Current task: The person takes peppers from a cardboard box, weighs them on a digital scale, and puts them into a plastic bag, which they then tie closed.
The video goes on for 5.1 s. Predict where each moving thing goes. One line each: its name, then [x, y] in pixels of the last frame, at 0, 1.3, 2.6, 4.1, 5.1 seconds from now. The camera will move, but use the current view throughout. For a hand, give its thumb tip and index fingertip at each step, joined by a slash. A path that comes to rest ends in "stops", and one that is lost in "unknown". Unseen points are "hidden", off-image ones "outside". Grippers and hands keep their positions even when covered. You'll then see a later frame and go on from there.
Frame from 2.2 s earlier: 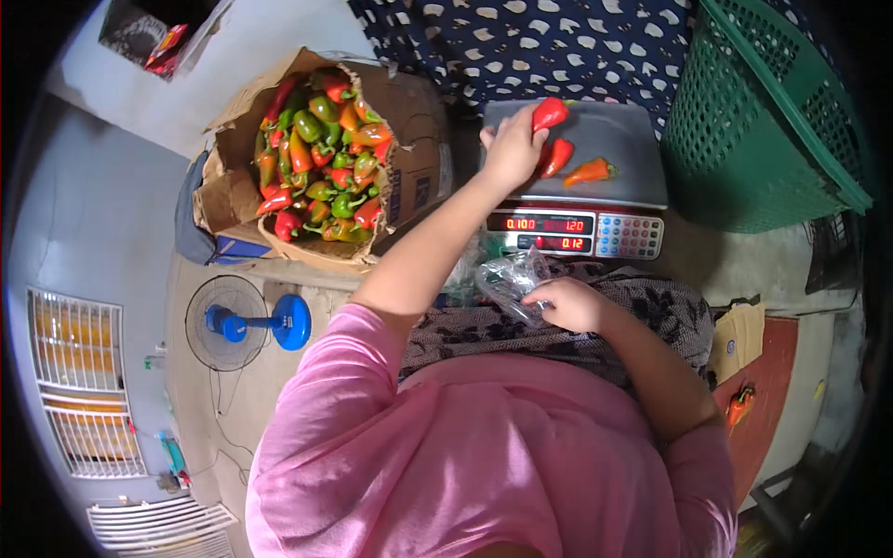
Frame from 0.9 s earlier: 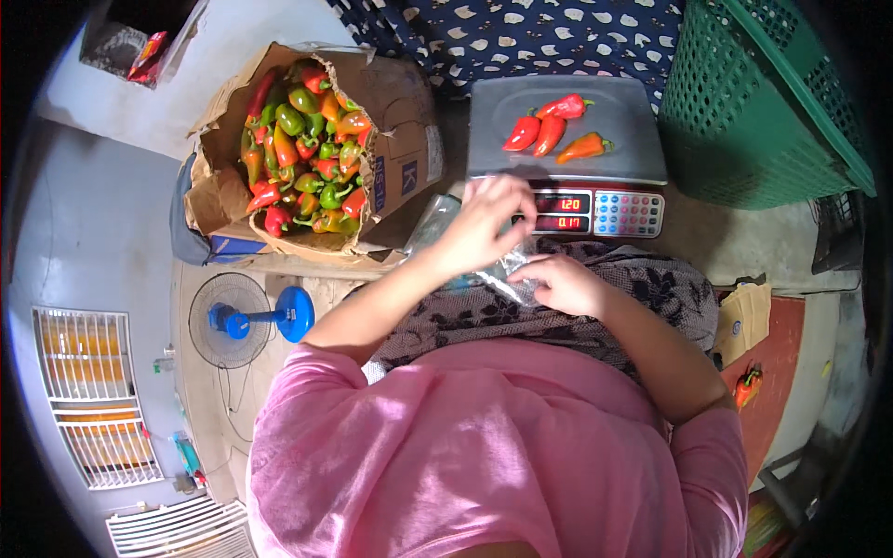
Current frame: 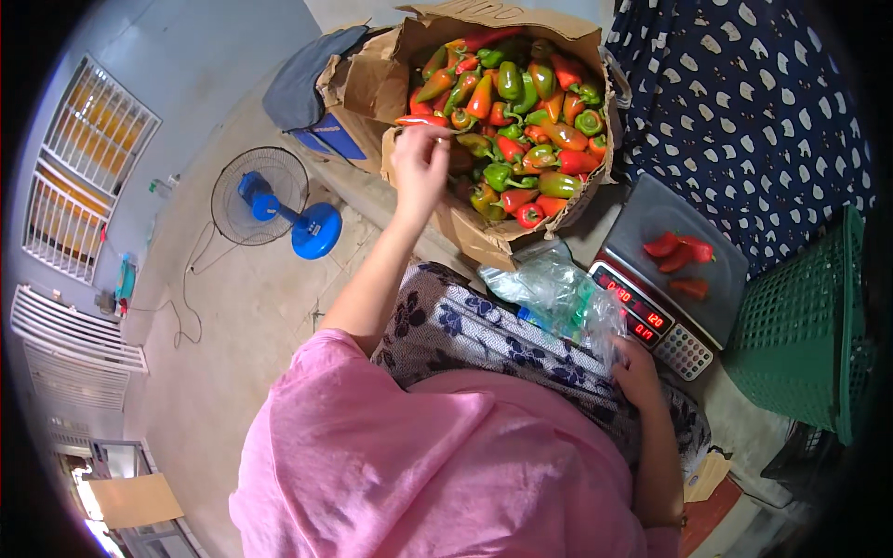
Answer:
clear plastic bag: [603, 328] [606, 329] [600, 330] [589, 340] [612, 307]
tapered orange-red pepper: hidden hidden [476, 60] [653, 236] [644, 227]
left hand: [443, 144]/[443, 134] [493, 68]/[488, 56] [488, 62]/[492, 60] [577, 339]/[585, 333] [632, 235]/[641, 211]
right hand: [618, 367]/[612, 337] [617, 371]/[613, 344] [612, 373]/[608, 348] [599, 367]/[593, 338] [634, 339]/[626, 324]

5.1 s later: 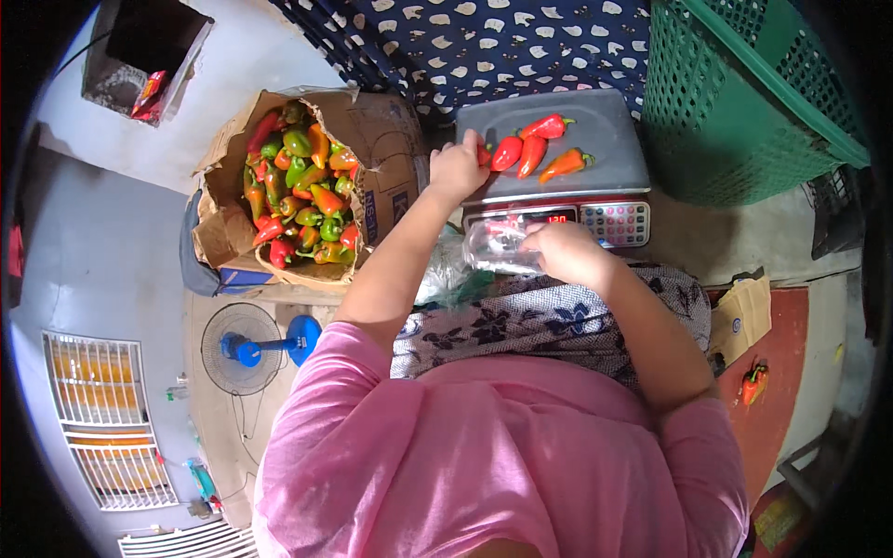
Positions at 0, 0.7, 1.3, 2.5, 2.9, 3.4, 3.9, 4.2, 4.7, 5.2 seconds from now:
clear plastic bag: [500, 246] [510, 251] [505, 278] [512, 301] [520, 277] [514, 284] [516, 283] [511, 287] [507, 288] [505, 292]
plump red pepper: [507, 153] [507, 153] [510, 148] [347, 210] stops
tapered orange-red pepper: [483, 155] [494, 171] hidden [336, 246] stops
small green pepper: hidden hidden hidden hidden hidden [354, 157] [503, 166] stops
left hand: [483, 168]/[474, 143] [499, 172]/[491, 158] [518, 168]/[496, 161] [310, 165]/[295, 160] [349, 116]/[326, 115] [355, 190]/[342, 165] [516, 190]/[501, 164] [334, 182]/[324, 170] [303, 190]/[288, 170] [459, 199]/[444, 170]
right hand: [544, 255]/[527, 249] [542, 268]/[518, 244] [541, 301]/[525, 294] [545, 330]/[513, 320] [549, 307]/[525, 298] [540, 314]/[520, 304] [543, 311]/[524, 302] [541, 317]/[521, 309] [535, 321]/[515, 311] [534, 324]/[518, 319]

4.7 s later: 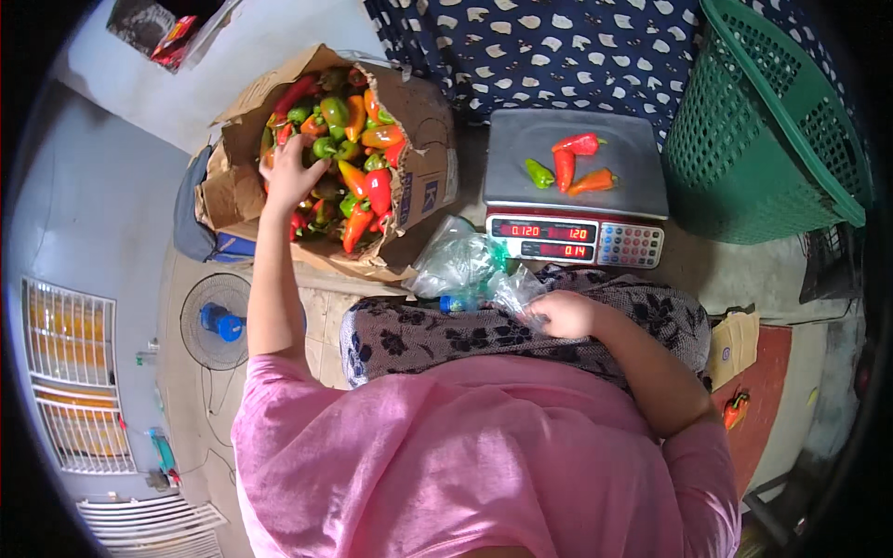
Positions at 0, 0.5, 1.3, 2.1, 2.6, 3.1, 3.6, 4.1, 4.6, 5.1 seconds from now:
clear plastic bag: [519, 293] [516, 296] [515, 296] [512, 297] [521, 292] [533, 287] [533, 287] [532, 285] [531, 284] [551, 284]
small green pepper: [539, 173] [539, 173] [539, 173] [539, 173] [539, 173] [539, 173] [539, 173] [542, 162] [544, 152] [547, 142]
pointed green pepper: hidden [498, 185] [527, 180] [527, 180] [529, 188] [538, 203] [320, 191] [547, 177] hidden hidden
left hand: [325, 163]/[312, 140] [503, 197]/[495, 166] [499, 213]/[500, 190] [512, 209]/[529, 179] [513, 203]/[526, 179] [533, 219]/[533, 192] [352, 190]/[327, 180] [537, 188]/[544, 171] [556, 170]/[550, 152] [556, 149]/[540, 139]
right hand: [543, 328]/[523, 316] [541, 331]/[526, 325] [539, 331]/[528, 325] [537, 331]/[527, 324] [549, 326]/[529, 317] [565, 315]/[537, 306] [558, 317]/[534, 311] [555, 318]/[530, 308] [558, 319]/[533, 308] [566, 317]/[546, 306]

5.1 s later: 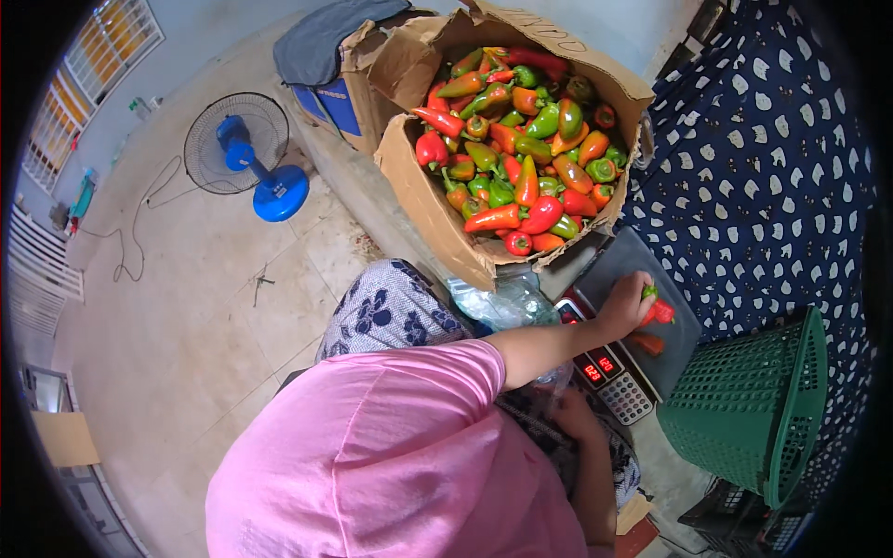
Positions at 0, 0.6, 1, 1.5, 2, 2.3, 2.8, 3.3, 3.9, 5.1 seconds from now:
clear plastic bag: [554, 379] [545, 371] [549, 370] [545, 372] [549, 372] [547, 371] [542, 372] [530, 363] [536, 357] [693, 377]
small green pepper: [647, 292] [491, 122] stops
olive green and orange pepper: hidden hidden hidden hidden hidden hidden [544, 188] [638, 294] stops
left hand: [650, 302]/[649, 287] [483, 181]/[503, 176] [488, 190]/[491, 178] [481, 145]/[489, 128] [548, 236]/[556, 221] [516, 198]/[532, 184] [536, 207]/[548, 176] [648, 282]/[642, 270] [613, 339]/[613, 332] [611, 311]/[642, 285]
right hand: [545, 412]/[536, 392] [542, 410]/[530, 390] [542, 410]/[532, 389] [540, 408]/[529, 388] [544, 411]/[533, 390] [539, 410]/[530, 391] [540, 408]/[528, 389] [524, 404]/[518, 390] [528, 397]/[523, 386] [686, 412]/[697, 395]

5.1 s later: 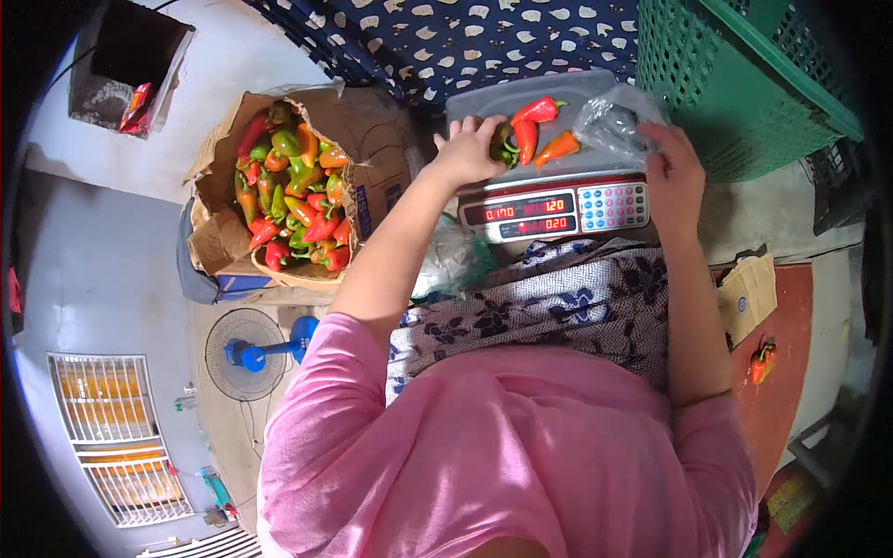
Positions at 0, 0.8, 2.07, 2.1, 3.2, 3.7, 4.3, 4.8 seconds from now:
clear plastic bag: [614, 121] [619, 119] [573, 133] [569, 131] [575, 146] [577, 144] [591, 136] [606, 139]
orange pepper with green tinge: [558, 146] [579, 147] hidden hidden hidden hidden hidden hidden
olive green and orange pepper: [500, 135] [502, 131] [502, 131] [502, 131] hidden [528, 136] [623, 143] [648, 136]
left hand: [501, 168]/[498, 119] [572, 156]/[565, 130] [590, 134]/[599, 107] [584, 136]/[597, 112] [498, 130]/[475, 116] [497, 132]/[512, 119] [603, 161]/[609, 138] [604, 162]/[614, 129]
right hand: [656, 155]/[642, 129] [649, 156]/[643, 118] [548, 214]/[539, 166] [550, 212]/[540, 161] [586, 177]/[584, 124] [577, 182]/[581, 129] [576, 191]/[571, 132] [578, 187]/[573, 131]

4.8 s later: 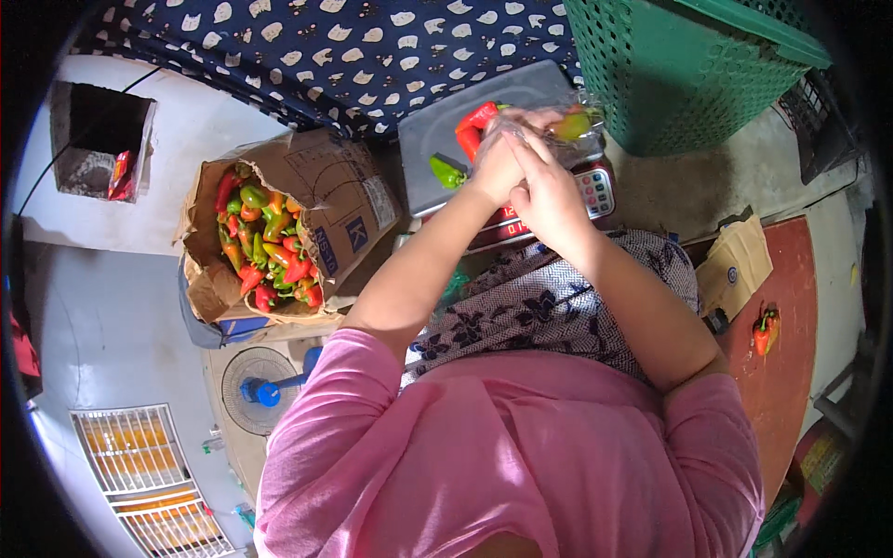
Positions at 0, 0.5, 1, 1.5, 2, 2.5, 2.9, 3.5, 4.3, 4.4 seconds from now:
clear plastic bag: [547, 133] [514, 140] [509, 135] [504, 150] [506, 143] [515, 133] [492, 146] [513, 134] [494, 142] [494, 142]
slim red pepper: [469, 141] [469, 141] [469, 141] [469, 141] [469, 141] [469, 141] [469, 141] [469, 141] [436, 139] [437, 138]
pointed green pepper: [446, 172] [446, 172] [446, 172] [446, 172] [451, 173] [501, 163] [499, 160] [494, 154] stops
olive green and orange pepper: [572, 124] [544, 126] [521, 121] stops
left hand: [553, 156]/[557, 120] [541, 139]/[544, 111] [533, 149]/[542, 133] [436, 162]/[450, 150] [464, 180]/[447, 165] [502, 152]/[518, 145] [510, 156]/[483, 126] [446, 106]/[452, 107] [445, 157]/[416, 145] [453, 152]/[421, 142]
right hand: [524, 188]/[508, 133] [503, 213]/[486, 151] [507, 195]/[499, 145] [516, 186]/[509, 130] [524, 186]/[515, 127] [510, 200]/[501, 142] [502, 221]/[478, 165] [542, 160]/[543, 104] [513, 197]/[501, 134] [515, 199]/[504, 135]

